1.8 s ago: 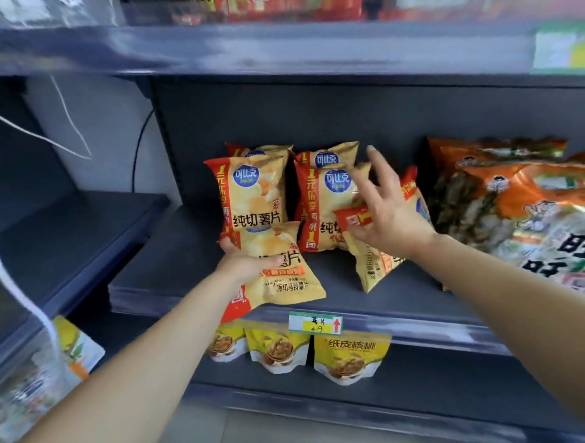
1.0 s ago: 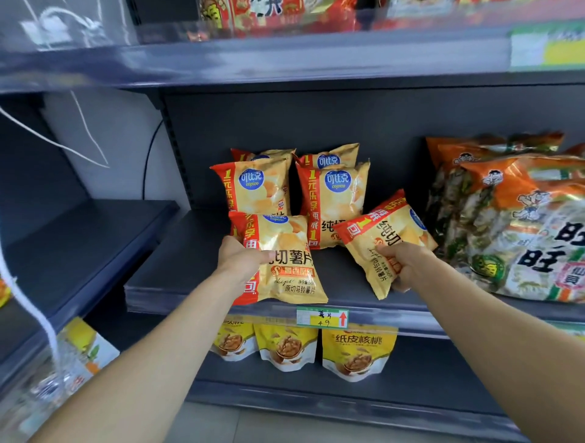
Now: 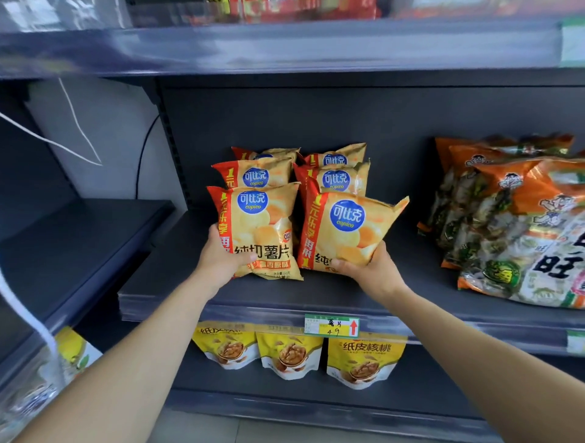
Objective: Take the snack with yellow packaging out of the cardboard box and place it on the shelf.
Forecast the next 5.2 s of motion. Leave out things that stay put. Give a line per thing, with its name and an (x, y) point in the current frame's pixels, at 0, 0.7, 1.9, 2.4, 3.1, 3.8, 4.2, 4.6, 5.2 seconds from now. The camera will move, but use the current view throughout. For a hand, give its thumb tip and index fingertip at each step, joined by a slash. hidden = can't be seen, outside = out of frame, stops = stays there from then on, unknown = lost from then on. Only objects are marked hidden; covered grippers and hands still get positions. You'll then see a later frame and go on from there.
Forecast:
yellow potato chip bag: (257, 230) (264, 225) (269, 219) (265, 220) (265, 222) (269, 224) (255, 223) stops
orange and white rice cracker bag: (535, 236) (535, 236) (535, 236) (535, 236) (535, 236) (535, 236) (535, 236) (553, 245) (512, 231)
left hand: (257, 253)/(233, 227) (261, 248)/(228, 211) (269, 234)/(247, 213) (225, 192)/(250, 205) (205, 162)/(204, 162) (271, 231)/(301, 171) (369, 235)/(388, 185) (567, 256)/(484, 197) (539, 233)/(471, 202)
right hand: (331, 260)/(357, 238) (332, 248)/(358, 226) (333, 239)/(344, 220) (344, 221)/(361, 212) (359, 198)/(413, 175) (334, 242)/(346, 171) (426, 226)/(440, 190) outside (545, 241)/outside

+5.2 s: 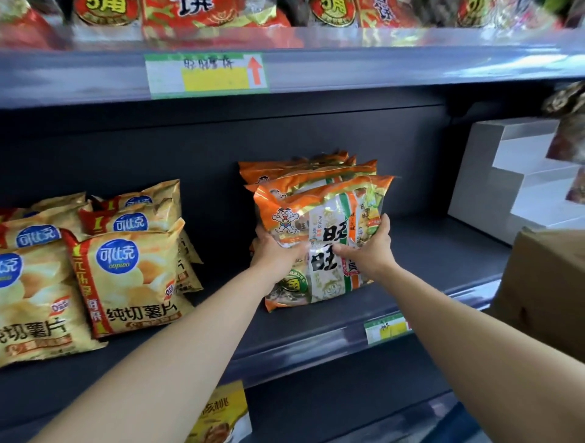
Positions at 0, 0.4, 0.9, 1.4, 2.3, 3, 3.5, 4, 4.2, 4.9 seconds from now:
yellow potato chip bag: (32, 301) (32, 301) (32, 301) (32, 301) (41, 298) (51, 302) (48, 301) (41, 302) (31, 303) (16, 308)
yellow potato chip bag: (131, 279) (131, 279) (131, 279) (131, 279) (134, 278) (144, 277) (150, 280) (149, 279) (143, 280) (138, 283)
orange and white rice cracker bag: (322, 240) (325, 247) (327, 242) (332, 241) (340, 239) stops
left hand: (314, 241)/(270, 223) (303, 232)/(272, 235) (309, 245)/(272, 239) (307, 245)/(265, 235) (53, 304)/outside (69, 339)/outside (62, 333)/outside (61, 334)/outside (58, 332)/outside (165, 289)/(151, 255)
right hand: (331, 246)/(381, 213) (341, 238)/(392, 217) (337, 255)/(390, 226) (343, 259)/(387, 234) (111, 309)/(164, 260) (130, 293)/(167, 259) (140, 295)/(166, 267) (142, 295)/(169, 262) (131, 296)/(184, 254) (190, 278)/(202, 252)

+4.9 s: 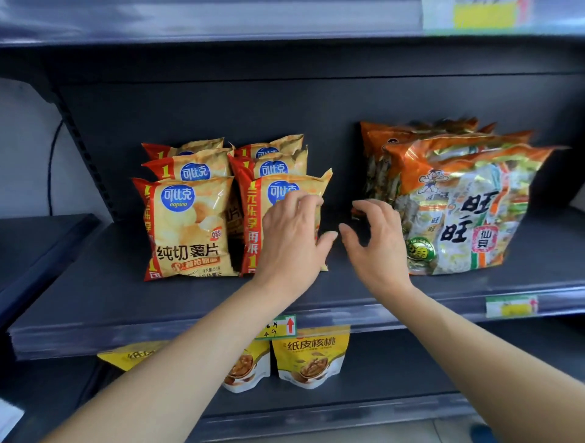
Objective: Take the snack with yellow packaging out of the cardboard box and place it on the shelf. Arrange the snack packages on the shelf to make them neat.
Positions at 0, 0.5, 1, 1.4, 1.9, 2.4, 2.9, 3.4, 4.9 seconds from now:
orange and white rice cracker bag: (468, 212) (449, 211) (440, 212) (414, 311) stops
left hand: (334, 228)/(320, 197) (421, 232)/(426, 180) (424, 214)/(431, 175) (478, 180)/(481, 153) outside unknown
right hand: (344, 224)/(354, 202) (426, 239)/(466, 192) (455, 224)/(475, 195) (487, 185)/(494, 168) outside unknown

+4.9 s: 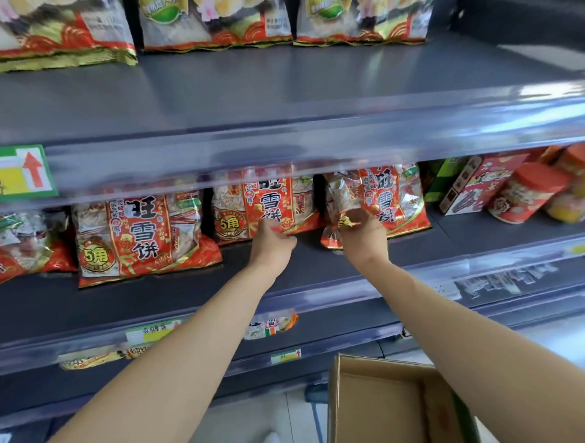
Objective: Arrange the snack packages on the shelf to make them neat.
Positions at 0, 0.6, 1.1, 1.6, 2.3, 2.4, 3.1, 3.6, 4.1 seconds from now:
red snow cracker bag: (377, 201) (369, 192) (368, 192) (376, 201) stops
red snow cracker bag: (142, 233) (142, 233) (142, 233) (142, 233) (142, 221) (143, 224) (135, 226) (141, 222) (124, 222)
red snow cracker bag: (32, 245) (32, 245) (32, 245) (32, 245) (32, 245) (32, 245) (10, 244) (13, 246) outside
left hand: (293, 239)/(280, 224) (346, 226)/(330, 198) (354, 232)/(332, 204) (230, 245)/(220, 234) (143, 232)/(135, 227) (141, 236)/(130, 231) (43, 264)/(31, 257) (42, 262)/(15, 253) (36, 267)/(20, 256)
right hand: (346, 227)/(344, 214) (356, 210)/(381, 195) (368, 229)/(388, 206) (265, 240)/(275, 218) (160, 242)/(161, 230) (162, 247)/(169, 230) (109, 262)/(134, 247) (111, 250)/(160, 232) (99, 259)/(118, 250)

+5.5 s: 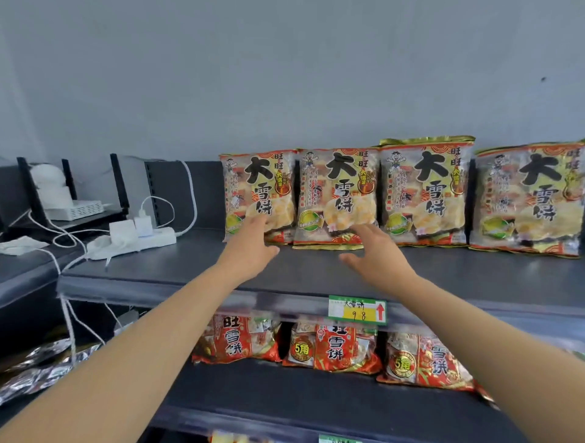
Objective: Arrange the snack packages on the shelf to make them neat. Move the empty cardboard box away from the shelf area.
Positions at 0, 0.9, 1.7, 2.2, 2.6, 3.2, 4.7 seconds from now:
large pale snow cracker bag: (530, 198) (530, 198) (530, 199) (521, 200) (508, 199) (513, 197) (510, 191)
left hand: (278, 245)/(271, 216) (254, 226)/(279, 218) (391, 231)/(420, 209) (402, 234)/(430, 213) (397, 230)/(406, 196) (395, 223)/(400, 177) (494, 238)/(503, 214)
right hand: (340, 253)/(349, 223) (318, 237)/(331, 193) (461, 234)/(491, 199) (516, 198)/(576, 188) (506, 200)/(568, 189) (472, 233)/(524, 199) (511, 245)/(529, 229)

